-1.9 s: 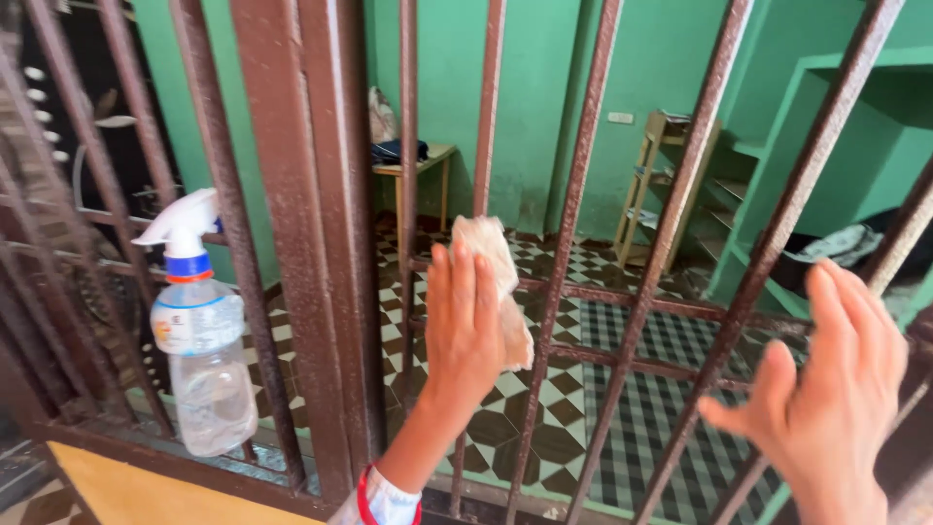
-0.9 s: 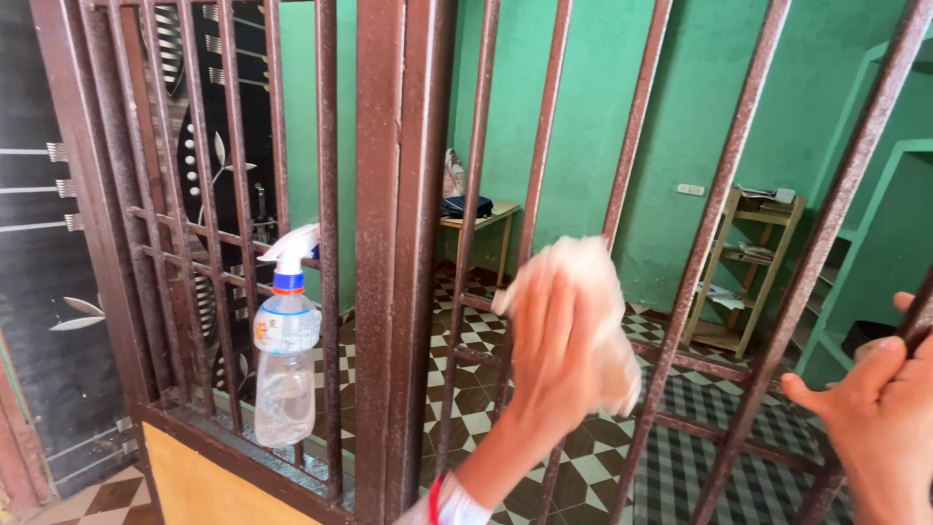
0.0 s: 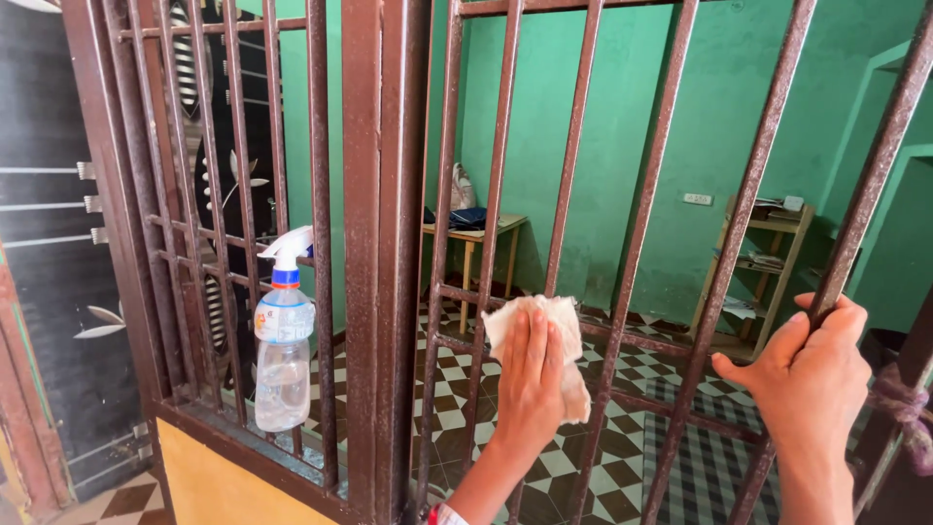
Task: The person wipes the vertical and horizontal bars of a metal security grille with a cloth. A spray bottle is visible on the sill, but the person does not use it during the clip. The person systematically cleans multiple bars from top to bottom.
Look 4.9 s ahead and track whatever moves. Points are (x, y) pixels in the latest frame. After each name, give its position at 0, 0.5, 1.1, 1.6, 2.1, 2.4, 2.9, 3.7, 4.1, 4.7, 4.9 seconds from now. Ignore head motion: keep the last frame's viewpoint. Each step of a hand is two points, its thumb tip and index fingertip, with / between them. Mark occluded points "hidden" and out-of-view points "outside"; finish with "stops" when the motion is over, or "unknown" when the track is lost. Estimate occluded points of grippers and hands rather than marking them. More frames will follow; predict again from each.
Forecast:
off-white cleaning cloth: (545, 347) (542, 431) (509, 242) (496, 294) (491, 363) (494, 380) (497, 417) (557, 311) (550, 337) (542, 408) (545, 436)
left hand: (554, 361)/(553, 324) (546, 447)/(547, 415) (514, 259)/(506, 213) (506, 311)/(505, 270) (504, 385)/(504, 348) (488, 421)/(499, 385) (503, 441)/(504, 416) (588, 360)/(572, 308) (580, 387)/(566, 338) (540, 444)/(550, 417) (536, 466)/(544, 439)
right hand: (787, 313)/(810, 310) (763, 320)/(798, 307) (744, 359)/(752, 362) (699, 376)/(740, 373) (691, 366)/(732, 385) (688, 370)/(731, 391) (701, 370)/(737, 391) (702, 375)/(738, 395) (699, 367)/(737, 387) (694, 365)/(725, 371) (695, 372)/(725, 371)

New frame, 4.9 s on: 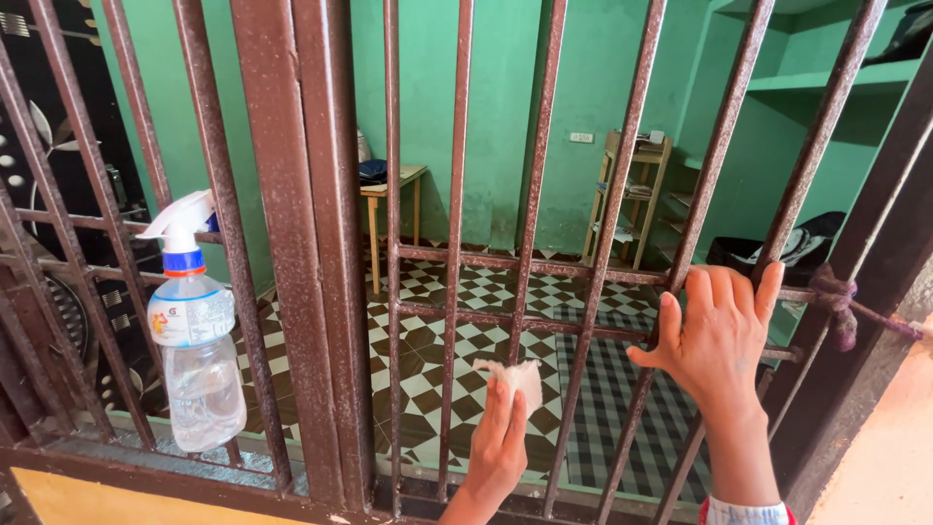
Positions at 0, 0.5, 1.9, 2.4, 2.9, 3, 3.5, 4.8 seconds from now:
off-white cleaning cloth: (515, 385) (599, 237) (574, 347) (646, 292) (669, 235) (665, 241) (637, 314) (615, 193)
left hand: (510, 416)/(516, 389) (611, 285)/(611, 246) (578, 385)/(583, 354) (640, 336)/(647, 303) (689, 273)/(688, 224) (681, 279)/(683, 234) (658, 348)/(663, 312) (610, 202)/(626, 131)
right hand: (664, 293)/(688, 287) (686, 318)/(684, 269) (676, 327)/(680, 273) (691, 330)/(686, 270) (690, 307)/(694, 286) (691, 306)/(691, 286) (699, 326)/(691, 248) (699, 303)/(690, 267)

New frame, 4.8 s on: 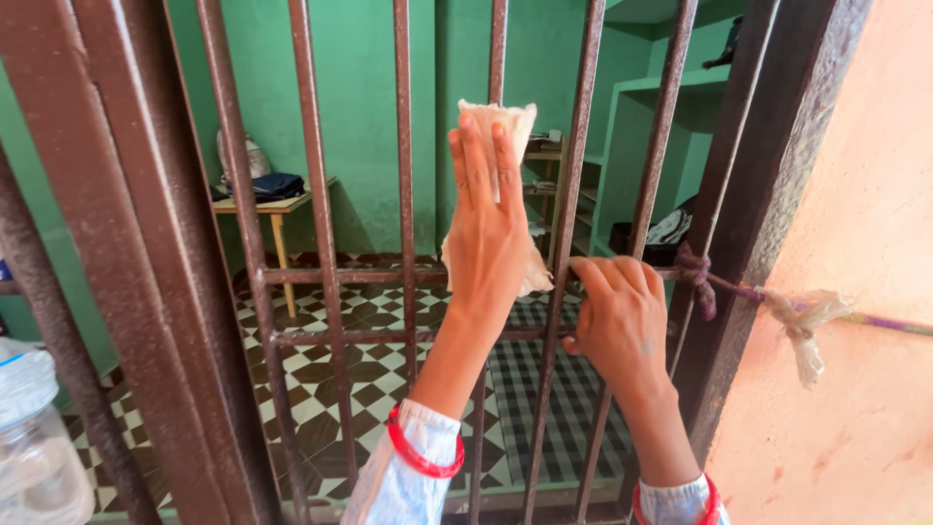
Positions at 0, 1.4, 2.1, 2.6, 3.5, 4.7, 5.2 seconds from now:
off-white cleaning cloth: (497, 190) (504, 336) (423, 222) (424, 229) (427, 363) (348, 274) (380, 418)
left hand: (496, 199)/(496, 125) (502, 367)/(494, 332) (425, 259)/(396, 204) (433, 246)/(412, 192) (435, 391)/(418, 358) (349, 286)/(320, 240) (375, 432)/(369, 398)

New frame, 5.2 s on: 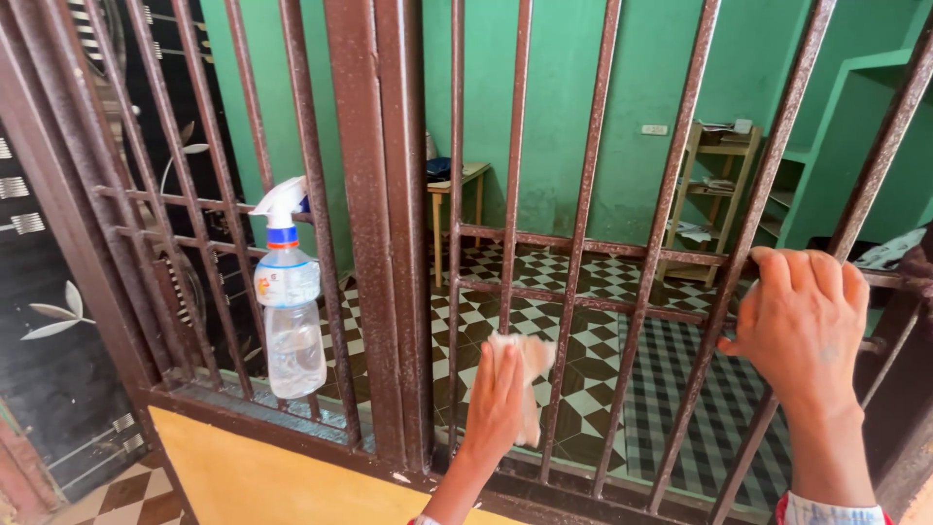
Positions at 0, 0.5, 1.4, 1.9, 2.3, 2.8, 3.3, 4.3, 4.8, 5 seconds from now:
off-white cleaning cloth: (522, 376) (468, 197) (468, 263) (468, 316) (466, 375) (466, 427) (520, 239) (520, 363) (521, 417) (583, 319)
left hand: (515, 388)/(516, 356) (465, 224)/(444, 175) (464, 260)/(451, 236) (464, 315)/(452, 296) (462, 377)/(449, 356) (458, 424)/(447, 406) (529, 248)/(491, 199) (518, 372)/(517, 344) (523, 417)/(513, 391) (580, 325)/(577, 292)
right hand: (760, 285)/(761, 257) (766, 288)/(768, 259) (780, 283)/(778, 277) (783, 289)/(781, 281) (778, 288)/(774, 280) (769, 284)/(770, 276) (772, 287)/(773, 276) (770, 290)/(772, 277) (765, 290)/(768, 273) (763, 288)/(767, 267)

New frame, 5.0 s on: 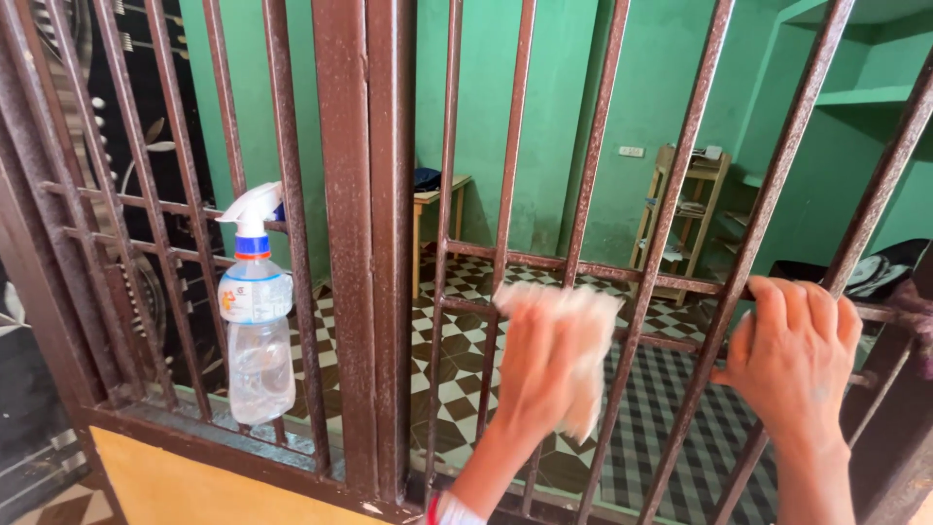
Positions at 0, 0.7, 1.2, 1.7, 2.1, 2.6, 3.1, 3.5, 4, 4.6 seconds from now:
off-white cleaning cloth: (571, 338) (578, 251) (574, 267) (562, 330) (544, 392) (560, 438) (639, 258) (637, 295) (600, 397) (620, 476)
left hand: (568, 344)/(566, 310) (592, 308)/(576, 247) (537, 239)/(509, 219) (528, 235)/(507, 240) (527, 236)/(508, 239) (526, 236)/(508, 238) (517, 230)/(505, 214) (519, 226)/(507, 234) stops
right hand: (754, 313)/(759, 292) (562, 349)/(581, 265) (547, 306)/(572, 245) (519, 386)/(554, 331) (498, 459)/(538, 398) (510, 506)/(565, 438) (607, 302)/(634, 244) (589, 347)/(633, 290) (553, 452)/(598, 400) (563, 522)/(638, 466)

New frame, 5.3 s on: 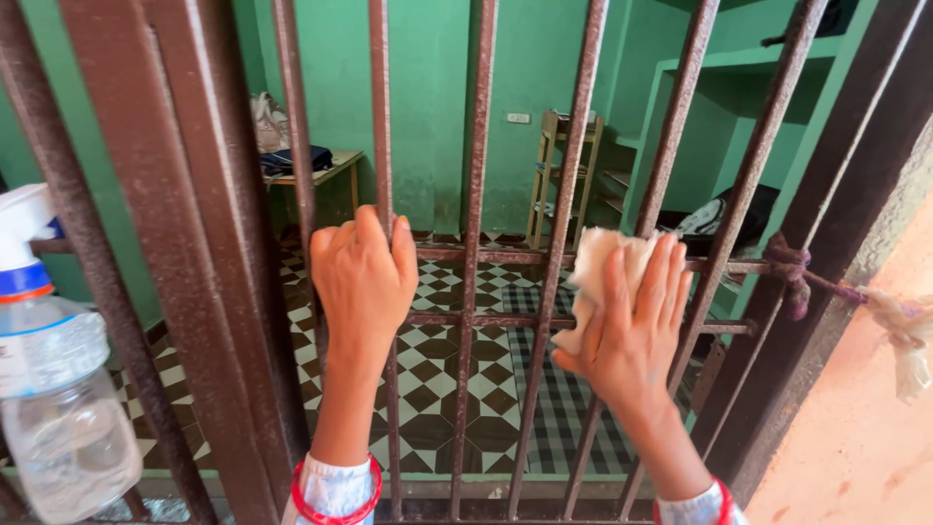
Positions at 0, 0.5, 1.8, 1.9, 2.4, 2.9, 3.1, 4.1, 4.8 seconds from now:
off-white cleaning cloth: (608, 277) (581, 386) (700, 282) (698, 297) (651, 381) (623, 450) (650, 438) (693, 262) (653, 385)
right hand: (602, 306)/(619, 251) (538, 434)/(594, 374) (692, 313)/(710, 254) (688, 325)/(708, 270) (595, 420)/(664, 365) (579, 496)/(635, 433) (592, 463)/(669, 430) (618, 332)/(656, 267) (601, 443)/(637, 383)

